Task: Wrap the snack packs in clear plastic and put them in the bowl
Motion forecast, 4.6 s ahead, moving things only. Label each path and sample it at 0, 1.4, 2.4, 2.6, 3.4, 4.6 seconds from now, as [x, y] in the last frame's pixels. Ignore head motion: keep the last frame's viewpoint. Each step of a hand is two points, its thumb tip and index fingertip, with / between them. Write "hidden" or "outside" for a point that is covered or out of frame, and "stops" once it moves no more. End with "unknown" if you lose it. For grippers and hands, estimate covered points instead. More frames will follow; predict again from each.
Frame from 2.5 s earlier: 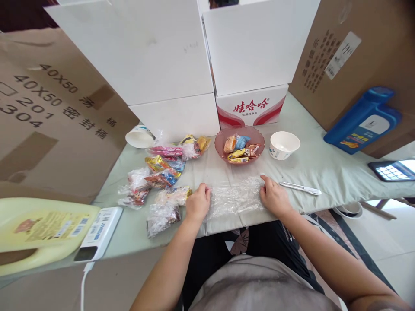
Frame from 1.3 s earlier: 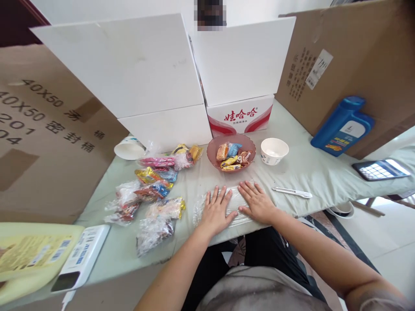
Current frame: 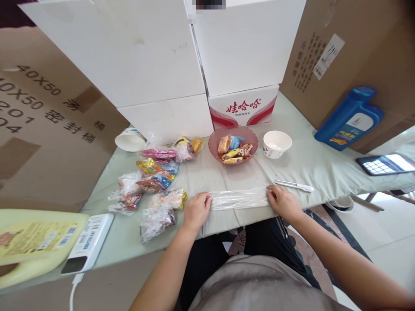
clear plastic wrap sheet: [239, 200] [253, 220] [244, 200] [243, 201] [247, 198] [242, 197]
left hand: [209, 198]/[210, 196] [241, 216]/[250, 208] [243, 225]/[253, 218] [244, 227]/[253, 219] [239, 200]/[242, 195] [233, 200]/[239, 183]
right hand: [269, 192]/[267, 189] [284, 253]/[273, 252] [238, 185]/[236, 181] [237, 186]/[234, 183] [248, 186]/[246, 180] [243, 192]/[242, 191]

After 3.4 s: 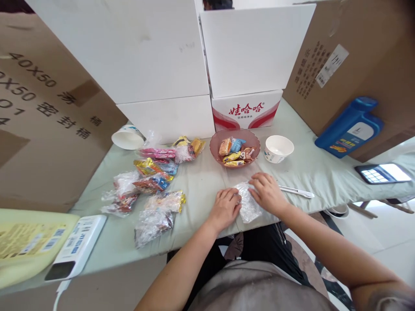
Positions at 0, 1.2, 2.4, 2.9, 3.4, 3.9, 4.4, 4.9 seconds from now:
clear plastic wrap sheet: [153, 226] [153, 226] [153, 226] [153, 226] [153, 226] [155, 228] [203, 222] [236, 194]
dark brown snack pack: [156, 227] [156, 227] [156, 227] [156, 227] [156, 227] [158, 231] [206, 225] [238, 197]
white utility knife: [297, 192] [297, 192] [297, 192] [297, 192] [297, 192] [297, 192] [291, 190] [267, 188]
left hand: [239, 204]/[242, 199] [233, 204]/[240, 187] [240, 207]/[242, 195] [234, 201]/[239, 200] [235, 203]/[238, 200] [164, 239]/[159, 223] [192, 234]/[198, 222] [231, 207]/[232, 197]
right hand: [249, 190]/[247, 184] [244, 196]/[242, 195] [249, 209]/[245, 207] [271, 150]/[273, 152] [269, 144]/[274, 148] [302, 213]/[299, 209] [293, 196]/[290, 189] [270, 193]/[259, 187]

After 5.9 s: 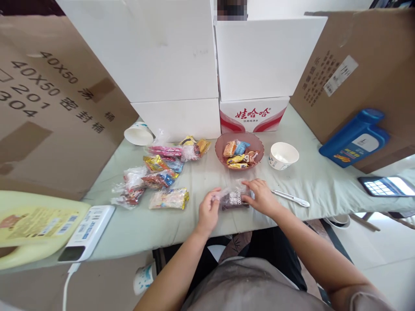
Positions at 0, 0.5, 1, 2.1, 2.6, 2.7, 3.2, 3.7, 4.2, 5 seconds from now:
clear plastic wrap sheet: [233, 196] [231, 194] [236, 195] [240, 211] [244, 204] [243, 203] [245, 205] [236, 203] [236, 209] [222, 207]
dark brown snack pack: [235, 200] [237, 199] [237, 201] [254, 181] [227, 149] [224, 150] stops
left hand: [217, 197]/[219, 195] [223, 216]/[230, 213] [218, 201]/[223, 198] [231, 220]/[232, 203] [229, 219]/[230, 204] [230, 219]/[230, 204] [230, 218]/[230, 204] [215, 202]/[212, 190] [212, 237]/[216, 237] [195, 206]/[195, 197]
right hand: [244, 196]/[244, 184] [266, 197]/[262, 194] [253, 196]/[251, 185] [256, 189]/[248, 169] [223, 143]/[226, 146] [222, 146]/[225, 152] [224, 159]/[223, 156] [260, 226]/[255, 222] [267, 223]/[265, 225] [247, 188]/[244, 187]

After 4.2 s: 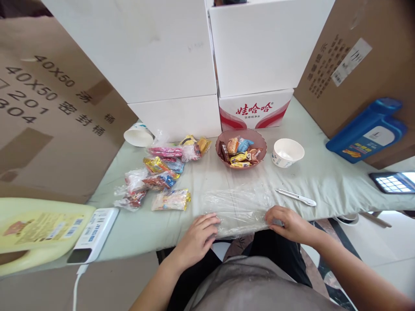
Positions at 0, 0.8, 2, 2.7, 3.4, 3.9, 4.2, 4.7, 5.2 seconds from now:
clear plastic wrap sheet: [239, 210] [224, 208] [228, 215] [229, 215] [240, 207] [240, 212] [232, 212] [237, 214] [235, 205]
left hand: [214, 239]/[218, 238] [197, 208]/[197, 198] [202, 210]/[205, 212] [210, 204]/[211, 198] [234, 222]/[239, 203] [235, 221]/[243, 202] [219, 224]/[221, 203] [201, 232]/[206, 232] [203, 203]/[204, 200]
right hand: [271, 225]/[269, 226] [249, 187]/[246, 186] [252, 186]/[249, 186] [250, 189]/[250, 186] [269, 208]/[262, 191] [249, 219]/[245, 201] [245, 224]/[241, 200] [276, 226]/[270, 225] [266, 194]/[266, 191]

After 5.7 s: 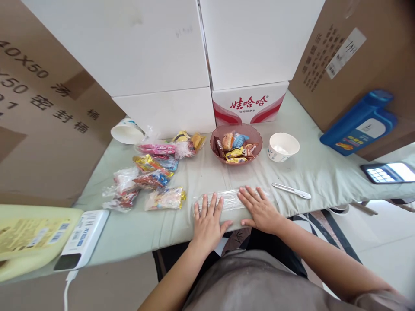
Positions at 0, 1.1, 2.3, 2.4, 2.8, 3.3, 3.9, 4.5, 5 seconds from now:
clear plastic wrap sheet: [231, 201] [240, 209] [240, 202] [241, 204] [240, 216] [234, 203] [233, 199] [277, 143] hidden
left hand: [228, 218]/[223, 197] [234, 219]/[238, 208] [234, 205]/[240, 199] [234, 205]/[240, 199] [237, 212]/[242, 206] [226, 205]/[233, 191] [233, 206]/[236, 196] [226, 204]/[231, 198] [229, 205]/[232, 199]
right hand: [239, 225]/[238, 195] [249, 210]/[241, 207] [252, 239]/[243, 221] [257, 240]/[246, 225] [247, 230]/[238, 227] [237, 196]/[237, 195] [241, 203]/[235, 201] [283, 149]/[279, 146] [273, 156]/[275, 160]

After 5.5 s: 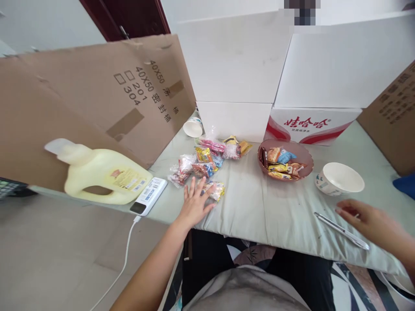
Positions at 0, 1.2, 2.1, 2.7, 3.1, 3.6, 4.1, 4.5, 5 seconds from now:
clear plastic wrap sheet: [213, 190] [261, 205] [259, 204] [264, 215] [262, 226] [265, 225] [260, 217] [253, 211] [253, 216]
yellow snack pack: [216, 191] [261, 203] [262, 206] [262, 206] [262, 206] [269, 206] [244, 193] [249, 161] [290, 161]
left hand: [212, 201]/[214, 186] [256, 217]/[262, 210] [238, 193]/[236, 186] [255, 244]/[257, 243] [254, 225]/[256, 219] [262, 214]/[266, 195] [240, 200]/[244, 186] [256, 169]/[249, 154] [275, 201]/[277, 197]
right hand: [335, 210]/[337, 209] [276, 217]/[266, 208] [289, 214]/[292, 199] [316, 217]/[309, 209] [269, 234]/[269, 235] [274, 215]/[276, 195] [267, 215]/[272, 195] stops

